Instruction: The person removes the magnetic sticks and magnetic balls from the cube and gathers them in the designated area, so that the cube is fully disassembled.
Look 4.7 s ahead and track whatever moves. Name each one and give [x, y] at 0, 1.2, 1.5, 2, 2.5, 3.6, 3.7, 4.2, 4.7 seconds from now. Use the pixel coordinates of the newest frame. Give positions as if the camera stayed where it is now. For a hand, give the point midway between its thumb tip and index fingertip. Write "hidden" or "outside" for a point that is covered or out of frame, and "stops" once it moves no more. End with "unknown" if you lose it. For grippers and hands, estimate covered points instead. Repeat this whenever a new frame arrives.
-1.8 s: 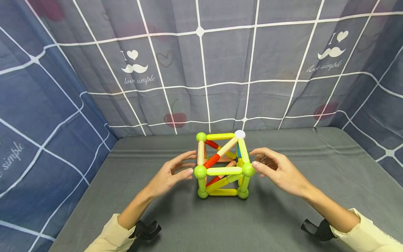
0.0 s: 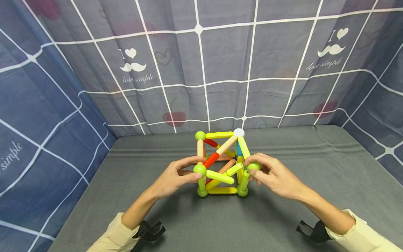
green magnetic ball: [254, 168] [267, 159] [274, 151] [272, 152] [271, 153] hidden hidden hidden [272, 154]
long lime-green magnetic stick: [244, 148] [244, 148] [244, 148] [244, 148] [244, 148] [244, 150] [245, 150] [251, 155] [270, 183]
right hand: [246, 170] [265, 158] [272, 152] [271, 153] [272, 149] [241, 144] [241, 143] [247, 148] [265, 174]

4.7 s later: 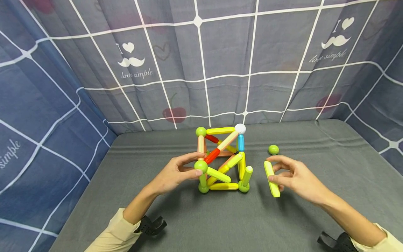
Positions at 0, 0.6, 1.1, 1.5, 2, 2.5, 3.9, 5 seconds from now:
long lime-green magnetic stick: [272, 179] [288, 206] [291, 212] [292, 212] [290, 217] stops
long lime-green magnetic stick: [247, 176] [247, 176] [247, 176] [247, 176] [247, 176] [246, 175] [254, 180] [294, 197]
right hand: [267, 171] [280, 197] [280, 204] [280, 201] [265, 185] [243, 179] [251, 177] [289, 188]

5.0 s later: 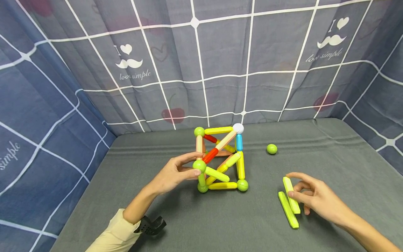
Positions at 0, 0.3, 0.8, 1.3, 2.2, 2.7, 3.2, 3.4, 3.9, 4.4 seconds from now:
long lime-green magnetic stick: [292, 195] [295, 204] [293, 209] [294, 209] [287, 194] stops
long lime-green magnetic stick: [217, 174] [217, 174] [217, 174] [217, 174] [217, 174] [219, 178] [219, 180] [218, 180] [217, 182] [216, 184]
right hand: [287, 186] [290, 194] [289, 198] [288, 197] [223, 182] [218, 183] [214, 182] [215, 182] [213, 184] [210, 183]

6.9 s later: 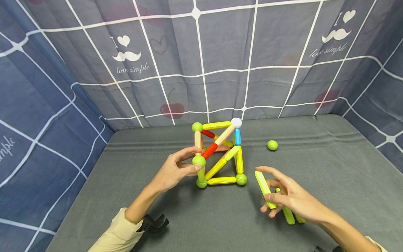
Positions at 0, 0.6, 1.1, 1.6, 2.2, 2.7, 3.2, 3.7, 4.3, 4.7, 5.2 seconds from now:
long lime-green magnetic stick: [265, 190] [298, 194] [302, 204] [299, 205] [294, 197] stops
short lime-green magnetic stick: [231, 153] [231, 153] [231, 153] [231, 153] [231, 153] [231, 152] [233, 157] [234, 161] [244, 160] [252, 163] [259, 162]
right hand: [259, 183] [290, 189] [294, 196] [294, 194] [259, 167] [234, 155] [229, 162] [229, 164] [238, 164] [249, 167] [255, 166]

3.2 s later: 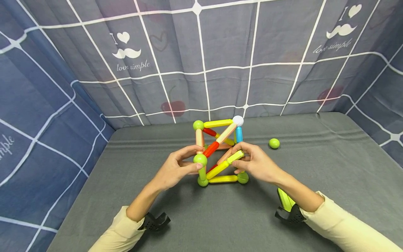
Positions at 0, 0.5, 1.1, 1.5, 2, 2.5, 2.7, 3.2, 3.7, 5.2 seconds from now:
short lime-green magnetic stick: [236, 157] [236, 160] [246, 159] [254, 163] [261, 162] [269, 162] [273, 160] [274, 166] stops
right hand: [230, 161] [231, 163] [240, 163] [251, 166] [257, 165] [264, 161] [267, 160] [272, 167] [269, 164] [222, 169]

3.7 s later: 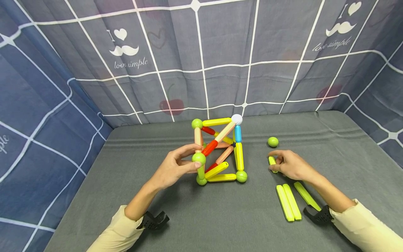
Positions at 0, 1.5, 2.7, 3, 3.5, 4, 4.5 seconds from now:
long yellow magnetic stick: [217, 170] [216, 170] [241, 177] [260, 184] [294, 190] [299, 196] [298, 195]
right hand: [268, 163] [220, 168] [238, 165] [256, 170] [285, 176] [290, 182] [295, 181]

